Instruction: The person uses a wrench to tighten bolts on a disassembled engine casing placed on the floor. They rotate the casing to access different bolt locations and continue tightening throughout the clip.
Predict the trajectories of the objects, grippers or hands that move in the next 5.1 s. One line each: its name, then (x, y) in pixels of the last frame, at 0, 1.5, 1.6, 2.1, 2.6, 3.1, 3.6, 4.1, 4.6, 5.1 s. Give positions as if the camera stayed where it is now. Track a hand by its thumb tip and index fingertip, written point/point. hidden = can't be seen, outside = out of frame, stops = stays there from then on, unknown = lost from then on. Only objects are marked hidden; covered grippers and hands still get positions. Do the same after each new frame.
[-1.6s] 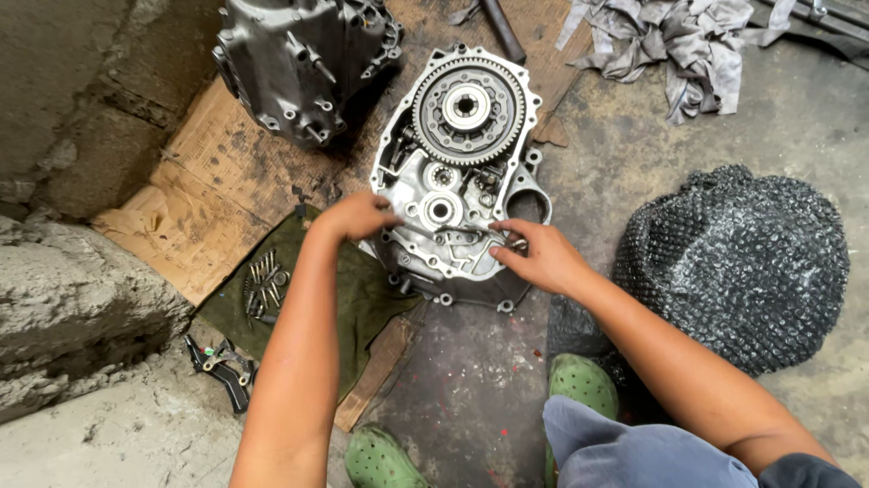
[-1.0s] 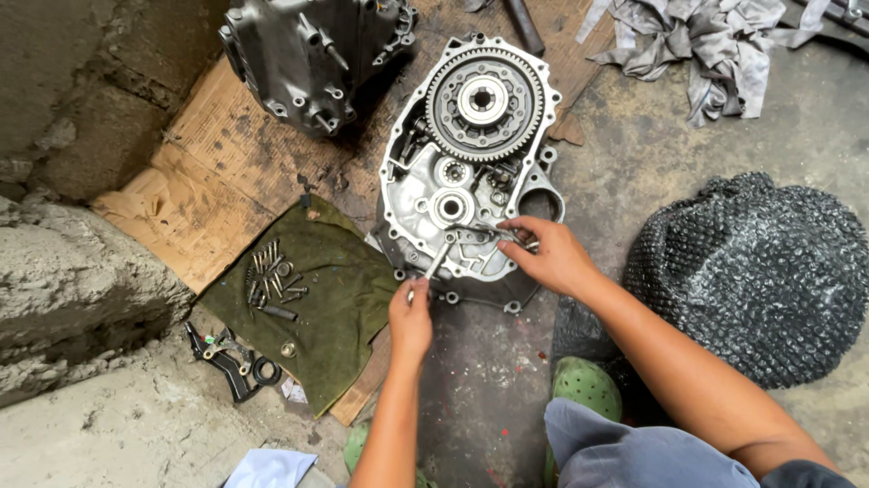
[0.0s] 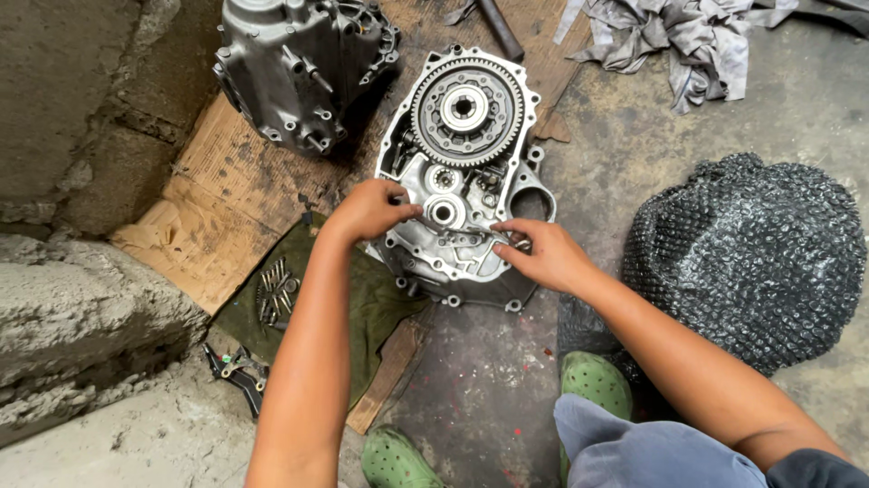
silver combination wrench: (422, 220) (408, 215) (403, 215) (431, 271) (439, 268) (418, 266) (406, 234) (428, 270) (447, 274) (481, 282)
left hand: (416, 213)/(402, 210) (392, 211)/(388, 204) (386, 212)/(379, 208) (428, 292)/(438, 304) (440, 288)/(456, 302) (406, 279)/(403, 304) (392, 234)/(380, 234) (420, 293)/(430, 312) (448, 286)/(470, 312) (469, 273)/(502, 290)

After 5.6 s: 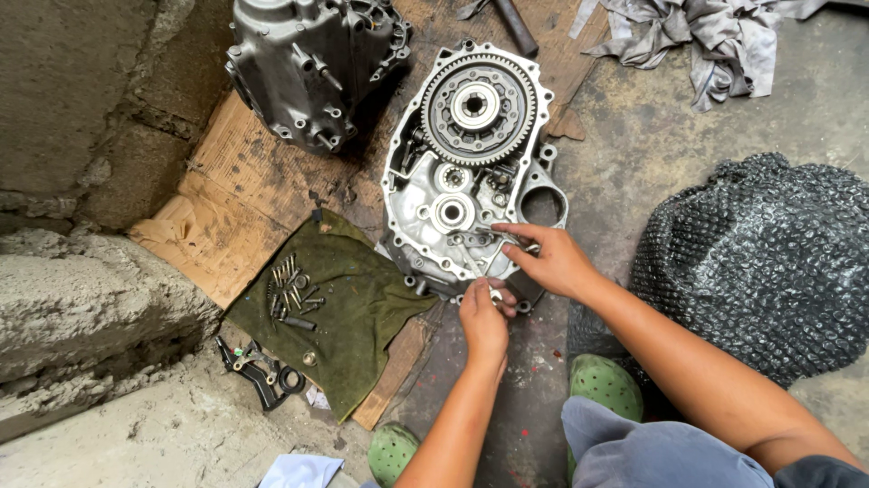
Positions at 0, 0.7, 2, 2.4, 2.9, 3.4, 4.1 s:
silver combination wrench: (489, 287) (483, 289) (451, 263) (470, 262) (450, 263) (445, 256) (450, 254)
left hand: (480, 280)/(502, 285) (477, 279)/(491, 286) (453, 286)/(457, 291) (481, 281)/(492, 285) (448, 279)/(451, 306) (452, 268)/(447, 295) (444, 257)/(438, 289)

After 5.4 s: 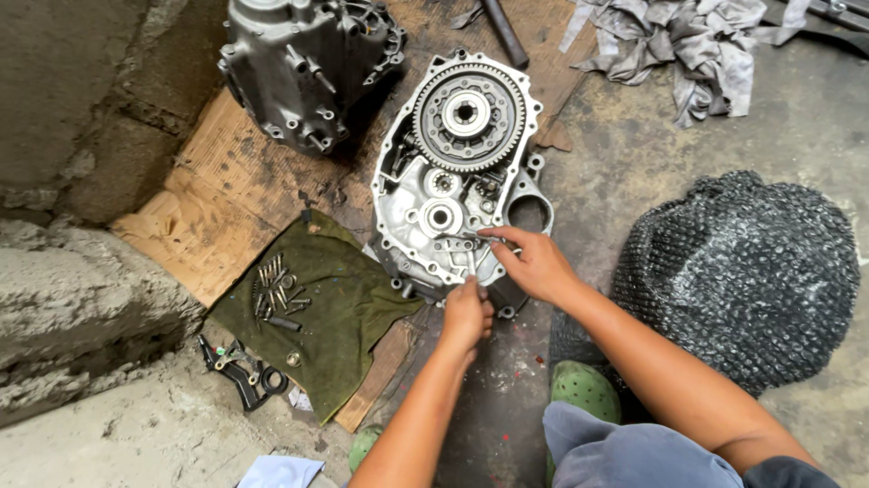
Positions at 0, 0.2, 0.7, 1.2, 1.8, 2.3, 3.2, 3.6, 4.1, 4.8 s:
silver combination wrench: (471, 267) (471, 264) (446, 238) (456, 276) (462, 272) (434, 241) (470, 266) (441, 239) (455, 275) (468, 270)
left hand: (470, 277)/(483, 298) (474, 273)/(488, 294) (437, 241)/(415, 243) (446, 294)/(451, 310) (458, 284)/(465, 300) (418, 249)/(413, 260) (474, 282)/(486, 297) (427, 242)/(406, 250) (447, 291)/(452, 309) (469, 284)/(479, 302)

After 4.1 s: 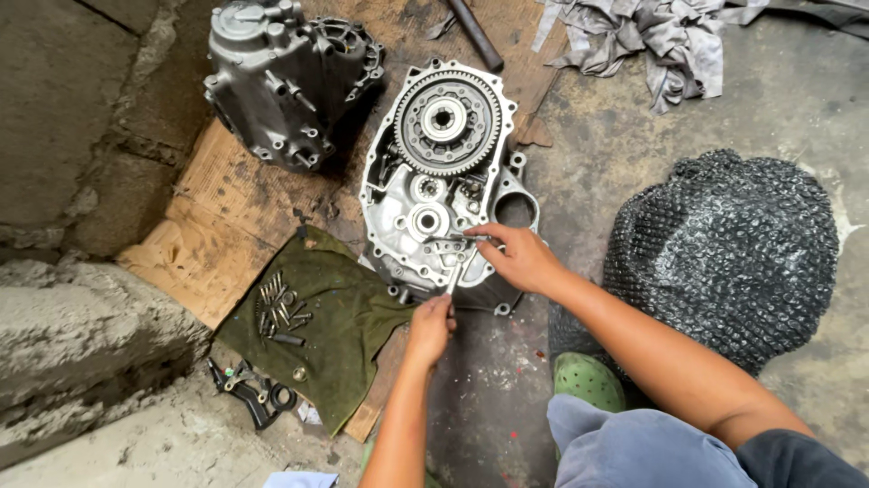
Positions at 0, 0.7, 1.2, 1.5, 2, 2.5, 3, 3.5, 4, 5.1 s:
silver combination wrench: (454, 279) (465, 272) (460, 274) (437, 252) (453, 278) (460, 275) (450, 273) (429, 248) (451, 274) (430, 265)
left hand: (447, 296)/(453, 313) (467, 286)/(478, 303) (459, 287)/(464, 308) (422, 257)/(409, 266) (445, 293)/(450, 310) (459, 291)/(470, 309) (442, 287)/(444, 309) (411, 259)/(410, 266) (444, 291)/(451, 307) (413, 276)/(416, 279)

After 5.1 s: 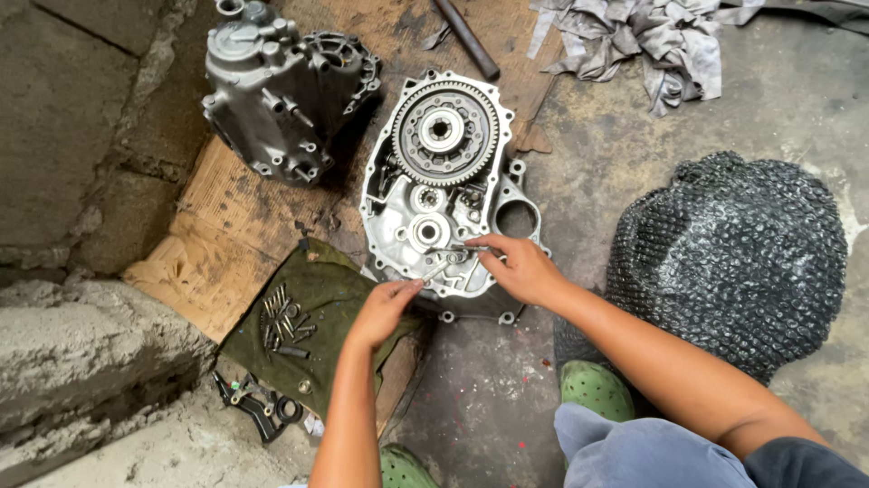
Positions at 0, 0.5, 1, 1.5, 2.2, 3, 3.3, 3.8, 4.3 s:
silver combination wrench: (433, 274) (465, 280) (448, 274) (449, 268) (458, 278) (448, 271) (476, 292) (469, 278) (473, 305)
left hand: (415, 285)/(419, 288) (464, 297)/(477, 322) (438, 282)/(428, 312) (439, 271)/(430, 285) (454, 295)/(467, 319) (458, 297)/(474, 299) (470, 286)/(477, 316) (468, 278)/(476, 314) (465, 292)/(480, 309)
right hand: (483, 257)/(471, 245) (484, 253)/(472, 241) (483, 254)/(470, 242) (484, 254)/(471, 242) (482, 255)/(469, 241) (437, 320)/(430, 310) (471, 247)/(477, 235) (478, 257)/(480, 252) (476, 252)/(479, 247)

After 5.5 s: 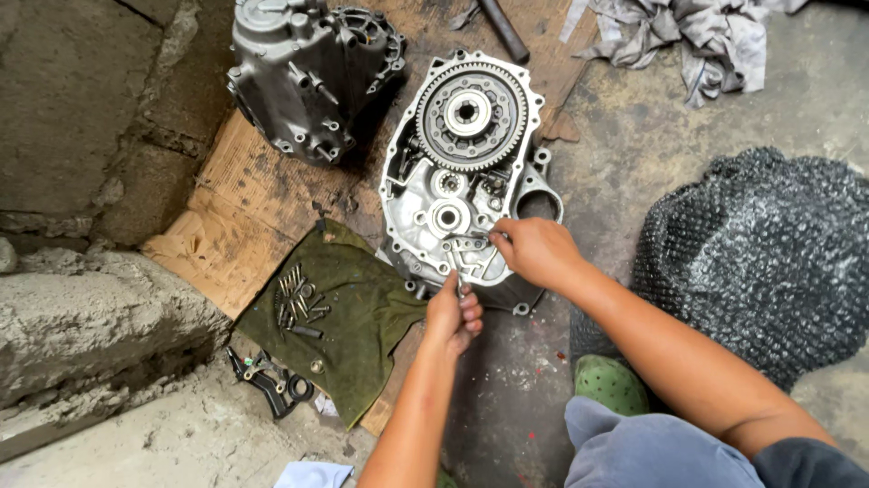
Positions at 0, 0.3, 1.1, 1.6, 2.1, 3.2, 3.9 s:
silver combination wrench: (455, 268) (451, 263) (350, 204) (417, 193) (395, 223) outside outside
left hand: (453, 271)/(465, 290) (453, 268)/(458, 293) (378, 200)/(385, 213) (428, 183)/(435, 200) (406, 215)/(400, 209) outside (169, 474)/(217, 447)
right hand: (491, 238)/(497, 235) (493, 238)/(497, 236) (496, 236)/(487, 218) outside outside outside/(409, 14) (572, 244)/(546, 213)

